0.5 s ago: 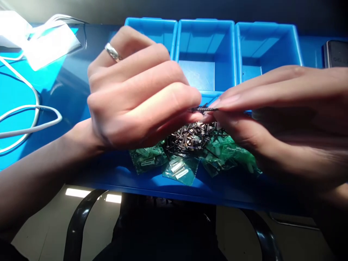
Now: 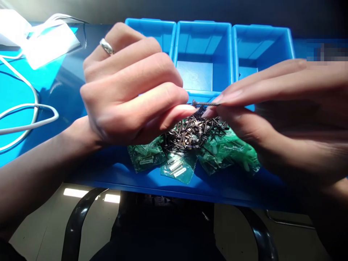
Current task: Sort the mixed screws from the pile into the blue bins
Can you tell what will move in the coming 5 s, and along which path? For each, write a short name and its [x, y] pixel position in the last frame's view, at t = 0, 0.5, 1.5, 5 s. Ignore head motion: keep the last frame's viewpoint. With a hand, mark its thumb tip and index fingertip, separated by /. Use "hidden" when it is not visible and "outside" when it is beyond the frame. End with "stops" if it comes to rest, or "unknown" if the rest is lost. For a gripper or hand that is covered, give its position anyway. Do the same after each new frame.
black screw: [206, 104] [220, 95] [257, 71] [257, 71]
left hand: [183, 118]/[179, 101] [163, 91]/[171, 89] [168, 98]/[175, 85] [184, 116]/[189, 98]

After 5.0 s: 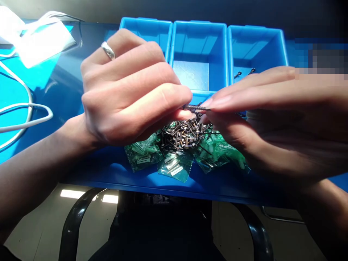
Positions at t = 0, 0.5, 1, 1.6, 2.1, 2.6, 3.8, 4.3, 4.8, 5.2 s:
black screw: hidden hidden hidden hidden hidden hidden [196, 106] [193, 115] [201, 108] [190, 112]
left hand: [179, 116]/[184, 98] [171, 118]/[197, 100] [173, 119]/[193, 94] [175, 115]/[195, 90] [159, 79]/[171, 62] [165, 92]/[181, 77] [171, 118]/[191, 94] [166, 129]/[194, 100] [181, 128]/[188, 103] [183, 126]/[184, 105]

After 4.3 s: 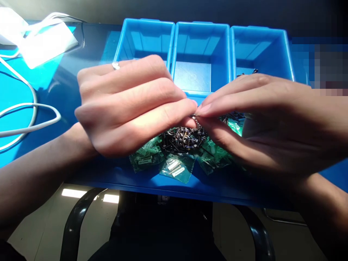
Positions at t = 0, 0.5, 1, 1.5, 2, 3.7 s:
black screw: [196, 118] [203, 111] [193, 115] [191, 114] [194, 111] hidden
left hand: [168, 131]/[197, 103] [184, 130]/[191, 106] [186, 129]/[187, 107] [187, 126]/[189, 110] [185, 121]/[189, 105] [159, 109]/[185, 95]
right hand: [206, 114]/[190, 119] [206, 122]/[208, 116] [184, 137]/[189, 89] [209, 113]/[202, 109] [194, 137]/[200, 91] [199, 131]/[188, 135]

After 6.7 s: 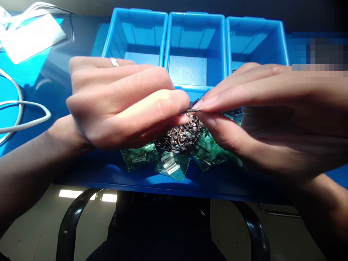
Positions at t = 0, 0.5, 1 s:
black screw: [190, 111] [194, 106] [196, 103]
left hand: [180, 127]/[182, 103] [170, 132]/[190, 97] [169, 135]/[187, 92]
right hand: [206, 113]/[207, 101] [206, 117]/[203, 106] [209, 116]/[214, 106]

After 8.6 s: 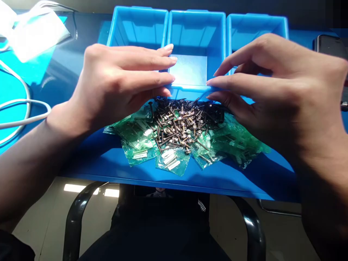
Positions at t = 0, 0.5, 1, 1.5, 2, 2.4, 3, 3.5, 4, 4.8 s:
black screw: hidden hidden hidden [185, 101] [186, 103] [190, 98] [191, 100] [195, 97] [190, 98] [193, 95]
left hand: [160, 99]/[175, 80] [162, 98]/[180, 79] [154, 92]/[173, 74] [163, 110]/[187, 82] [164, 117]/[187, 96] [156, 128]/[195, 83] [174, 162]/[208, 68] [157, 126]/[191, 93] [161, 148]/[200, 105] [173, 145]/[185, 100]
right hand: [221, 97]/[210, 91] [204, 115]/[198, 95] [190, 125]/[183, 128] [204, 107]/[191, 107] [207, 99]/[181, 101] [197, 101]/[179, 98] [196, 102]/[197, 88] [193, 101]/[186, 99] [200, 117]/[204, 90] [203, 98]/[209, 78]

